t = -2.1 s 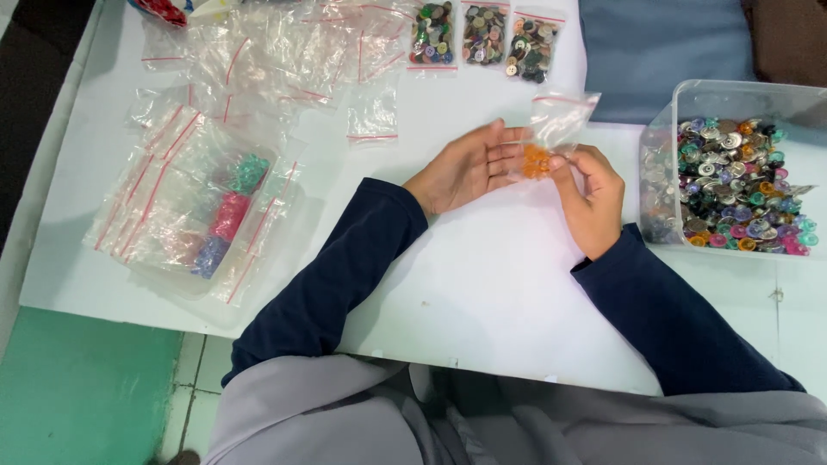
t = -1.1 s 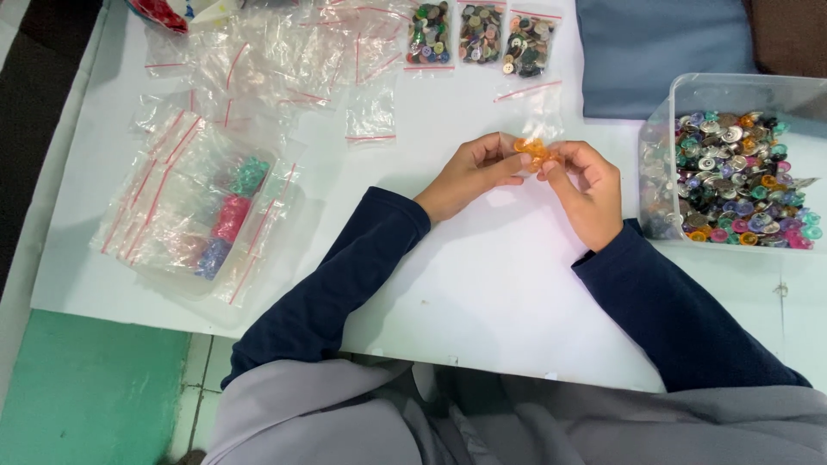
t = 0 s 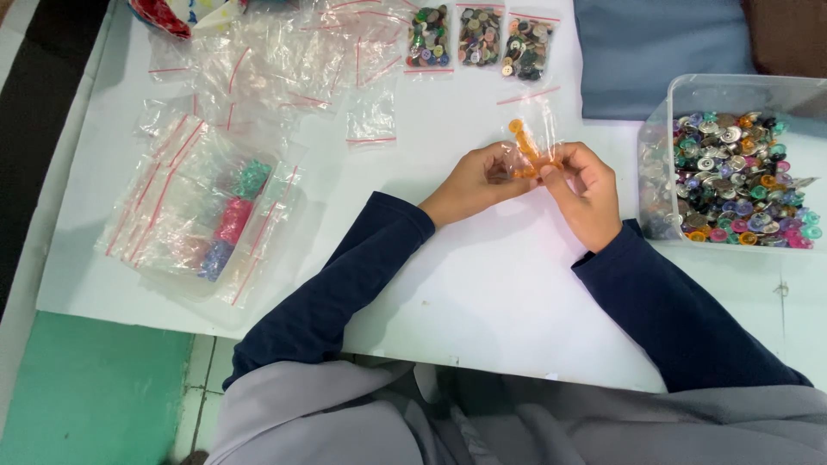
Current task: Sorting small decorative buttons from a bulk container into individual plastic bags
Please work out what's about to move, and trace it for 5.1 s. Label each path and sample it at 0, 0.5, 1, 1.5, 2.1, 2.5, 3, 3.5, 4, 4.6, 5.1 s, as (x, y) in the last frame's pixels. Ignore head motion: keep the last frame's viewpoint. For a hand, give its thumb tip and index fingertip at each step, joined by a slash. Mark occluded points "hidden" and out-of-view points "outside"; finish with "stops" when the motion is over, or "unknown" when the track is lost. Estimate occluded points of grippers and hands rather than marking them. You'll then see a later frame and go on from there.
small zip bag of orange buttons: (531, 134) (537, 140) (546, 144) (560, 138) (570, 149) (568, 142) (557, 137) (554, 130) (534, 142) (535, 142) (525, 150)
left hand: (535, 187)/(526, 172) (531, 187)/(524, 177) (535, 190)/(529, 177) (538, 189)/(536, 172) (534, 183)/(531, 161) (526, 161)/(534, 155) (520, 157)/(531, 158) (520, 157)/(524, 148) (527, 159)/(535, 145) (537, 176)/(537, 156) (532, 191)/(534, 171)
right hand: (546, 165)/(545, 161) (549, 171)/(544, 163) (533, 175)/(535, 170) (543, 167)/(549, 173) (546, 166)/(549, 163) (546, 163)/(550, 161) (542, 162)/(544, 159) (567, 148)/(554, 146) (548, 159)/(544, 153) (559, 150)/(549, 149) (550, 158)/(537, 155)

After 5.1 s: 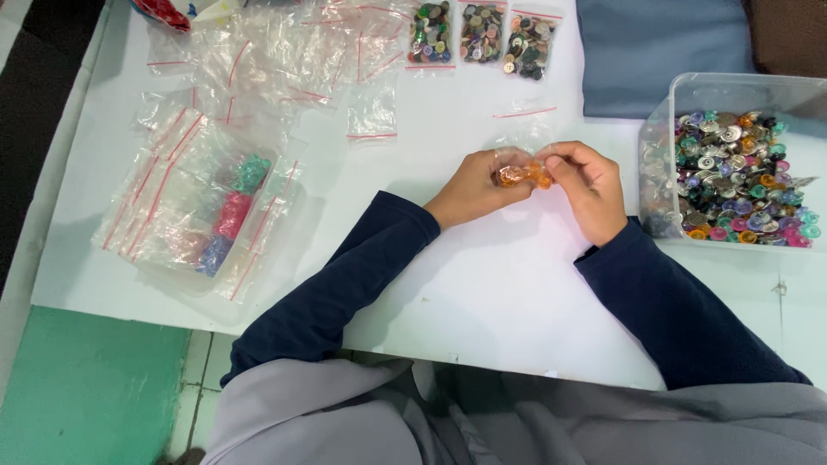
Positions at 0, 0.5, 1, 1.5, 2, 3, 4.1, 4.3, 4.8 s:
small zip bag of orange buttons: (526, 149) (534, 147) (537, 151) (539, 149) (543, 147) (545, 143) (533, 179) (528, 179) (527, 184)
left hand: (533, 189)/(535, 169) (534, 184)/(538, 170) (539, 183)/(544, 169) (540, 181)/(542, 169) (535, 164)/(535, 162) (530, 164)/(531, 148) (521, 160)/(531, 155) (516, 148)/(524, 157) (518, 152)/(513, 168)
right hand: (550, 156)/(538, 153) (547, 162)/(539, 159) (550, 161)/(546, 163) (548, 158)/(541, 165) (549, 159)/(545, 161) (547, 160)/(545, 152) (555, 153)/(533, 159) (548, 153)/(532, 167) (553, 151)/(534, 172)

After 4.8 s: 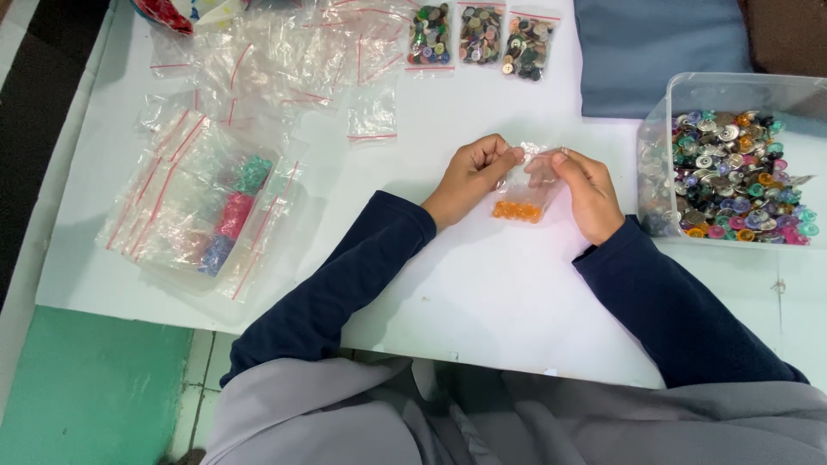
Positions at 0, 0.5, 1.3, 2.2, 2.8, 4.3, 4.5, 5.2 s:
small zip bag of orange buttons: (526, 185) (524, 196) (526, 189) (545, 164) (420, 185) (244, 176) (241, 174) (235, 168)
left hand: (516, 153)/(511, 169) (521, 154)/(515, 174) (514, 142)/(510, 169) (533, 176)/(532, 168) (396, 218)/(388, 202) (256, 202)/(231, 199) (250, 199)/(225, 198) (386, 241)/(376, 230)
right hand: (551, 152)/(532, 173) (547, 153)/(533, 183) (558, 148)/(536, 173) (579, 143)/(548, 143) (430, 190)/(429, 179) (262, 169)/(242, 161) (254, 154)/(233, 151) (397, 216)/(392, 202)

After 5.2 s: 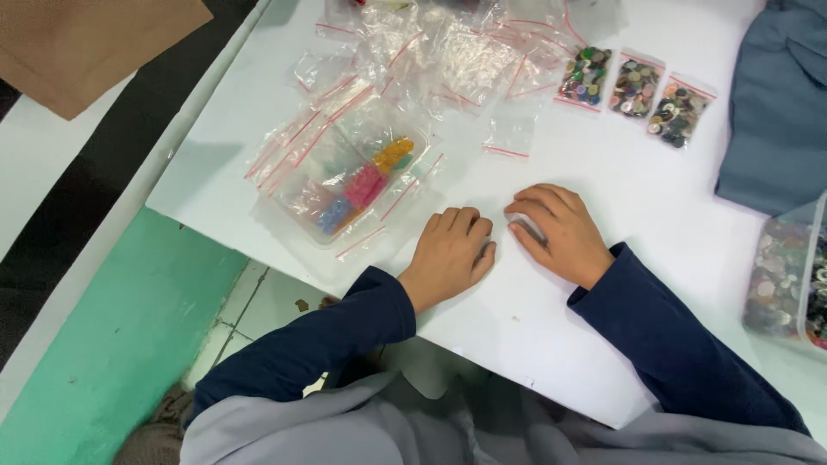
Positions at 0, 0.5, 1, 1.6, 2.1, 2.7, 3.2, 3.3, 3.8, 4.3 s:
handful of mixed buttons: hidden hidden hidden (802, 303) (802, 305) outside outside outside hidden hidden
left hand: (492, 244)/(484, 231) (589, 252)/(584, 236) outside (745, 322)/(826, 253) (762, 316)/(795, 275) outside outside outside (825, 319)/outside (777, 312)/(806, 254)
right hand: (510, 224)/(510, 210) (600, 269)/(605, 254) outside (757, 329)/(806, 273) (785, 313)/(801, 278) outside outside outside outside outside

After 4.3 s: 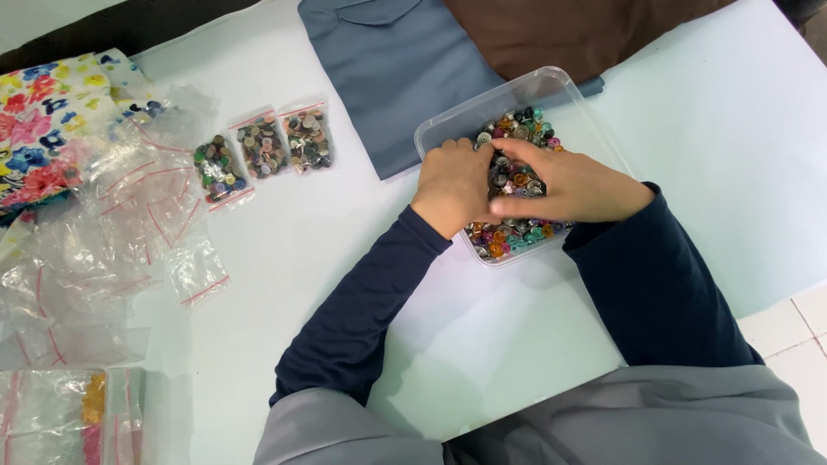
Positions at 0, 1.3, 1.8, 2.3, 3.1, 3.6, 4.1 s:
teal translucent button: hidden hidden hidden hidden (512, 136) (509, 149) (508, 152)
left hand: (501, 215)/(483, 154) (489, 123)/(495, 117) (491, 125)/(501, 119) (494, 137)/(508, 126) (478, 147)/(505, 117) (463, 163)/(480, 134) (463, 164)/(477, 146)
right hand: (485, 212)/(498, 146) (517, 136)/(507, 119) (521, 140)/(506, 120) (507, 147)/(510, 134) (519, 140)/(513, 128) (514, 147)/(512, 137) (516, 152)/(512, 141)

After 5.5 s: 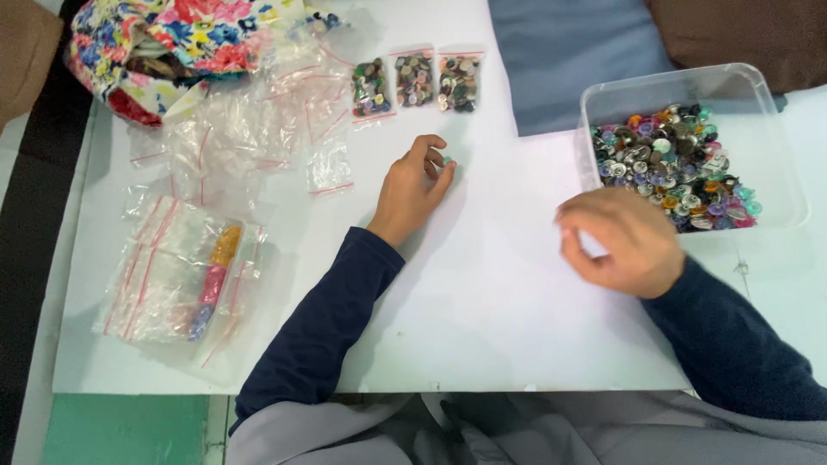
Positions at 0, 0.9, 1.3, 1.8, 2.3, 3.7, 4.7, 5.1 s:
teal translucent button: (447, 160) (470, 196) stops
handful of mixed buttons: hidden hidden hidden hidden hidden (651, 157) (681, 143) (687, 131)
left hand: (451, 168)/(442, 148) (468, 203)/(469, 193) (467, 198)/(469, 187) (468, 203)/(471, 183) (554, 165)/(562, 140) (607, 164)/(634, 130) (630, 145)/(650, 108) (641, 125)/(661, 93)
right hand: (563, 227)/(564, 228) (518, 191)/(512, 180) (516, 195)/(513, 182) (513, 196)/(510, 177) (554, 237)/(549, 238) (638, 170)/(648, 144) (683, 138)/(660, 107) (709, 126)/(677, 94)

